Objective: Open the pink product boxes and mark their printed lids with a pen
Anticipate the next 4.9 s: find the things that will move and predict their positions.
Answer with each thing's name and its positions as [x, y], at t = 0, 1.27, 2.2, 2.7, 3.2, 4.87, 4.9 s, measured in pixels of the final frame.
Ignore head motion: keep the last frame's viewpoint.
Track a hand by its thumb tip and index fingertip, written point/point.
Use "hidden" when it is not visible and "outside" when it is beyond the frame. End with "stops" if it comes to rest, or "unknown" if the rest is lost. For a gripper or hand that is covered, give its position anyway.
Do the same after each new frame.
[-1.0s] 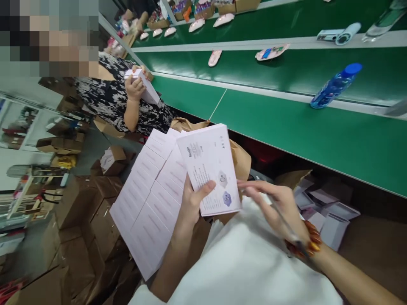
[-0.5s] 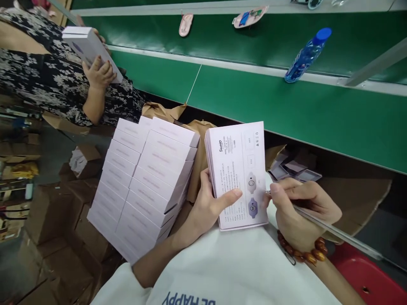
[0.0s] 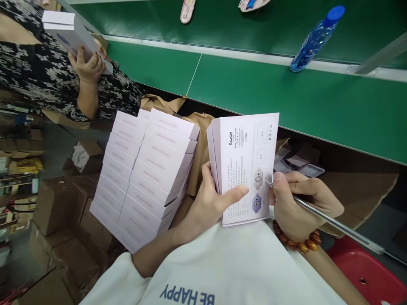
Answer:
pen with black tip: [331, 221] [333, 226] hidden hidden [310, 225] [281, 165] [279, 163]
pink product box with printed lid: [244, 169] [250, 170] [274, 174] [264, 171] [258, 145] hidden hidden
left hand: [249, 187]/[221, 166] [254, 190]/[224, 166] [271, 210]/[231, 167] [232, 154]/[255, 158] [227, 124]/[253, 129] [201, 156]/[209, 159] [196, 157]/[204, 158]

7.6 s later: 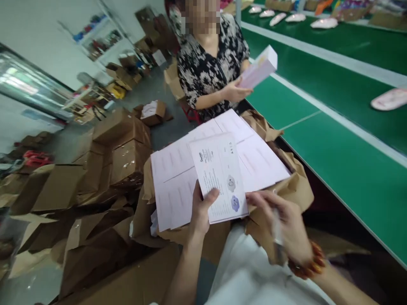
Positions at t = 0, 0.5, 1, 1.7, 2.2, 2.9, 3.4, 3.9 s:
pink product box with printed lid: [219, 178] [367, 265] [394, 260] outside outside outside outside [382, 254]
left hand: [221, 189]/[214, 179] [380, 289]/[334, 248] outside/[350, 243] outside/[362, 243] outside/[363, 243] outside/[358, 246] [369, 253]/[370, 279] [318, 185]/[344, 203]
right hand: [256, 196]/[247, 197] outside outside outside outside unknown

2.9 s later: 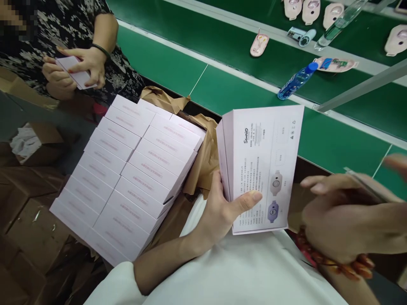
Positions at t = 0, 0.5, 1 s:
pen with black tip: [368, 187] [385, 151] [364, 204]
pink product box with printed lid: [259, 169] [270, 187] [247, 169]
left hand: [265, 191]/[240, 171] [238, 177]/[256, 184] [210, 140]/[233, 141]

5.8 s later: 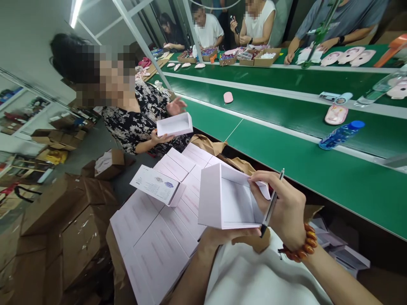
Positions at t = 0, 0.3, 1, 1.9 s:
pen with black tip: [272, 203] [275, 206] [276, 221] [281, 221]
pink product box with printed lid: [230, 197] [233, 195] [230, 188] [241, 191]
right hand: [254, 180]/[251, 184] [249, 185]/[254, 183] [236, 210]/[251, 184] [245, 217]/[262, 181]

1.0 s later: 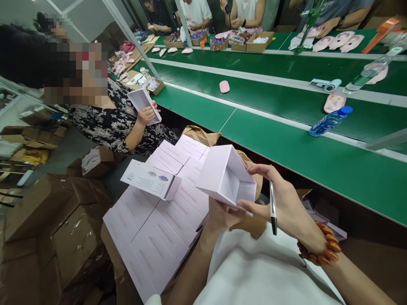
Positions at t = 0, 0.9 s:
pink product box with printed lid: [227, 178] [238, 180]
left hand: [253, 213]/[229, 186] [258, 222]/[232, 185]
right hand: [234, 199]/[248, 173] [242, 204]/[258, 168]

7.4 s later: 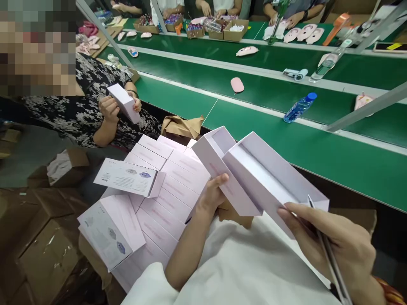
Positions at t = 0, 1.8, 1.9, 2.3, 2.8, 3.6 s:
pen with black tip: [328, 250] [189, 183] [172, 179] [247, 199] [332, 218] [350, 213]
pink product box with printed lid: [129, 178] [135, 171] [140, 170] [184, 185] [259, 168] [272, 152]
left hand: [228, 174]/[233, 163] [158, 184]/[146, 183] [161, 185]/[147, 183] [198, 193]/[187, 180] [251, 182]/[238, 173] [270, 179]/[249, 169]
right hand: [291, 213]/[290, 218] [169, 175]/[169, 170] [156, 177]/[159, 171] [215, 190]/[210, 181] [284, 181]/[292, 193] [296, 173]/[310, 201]

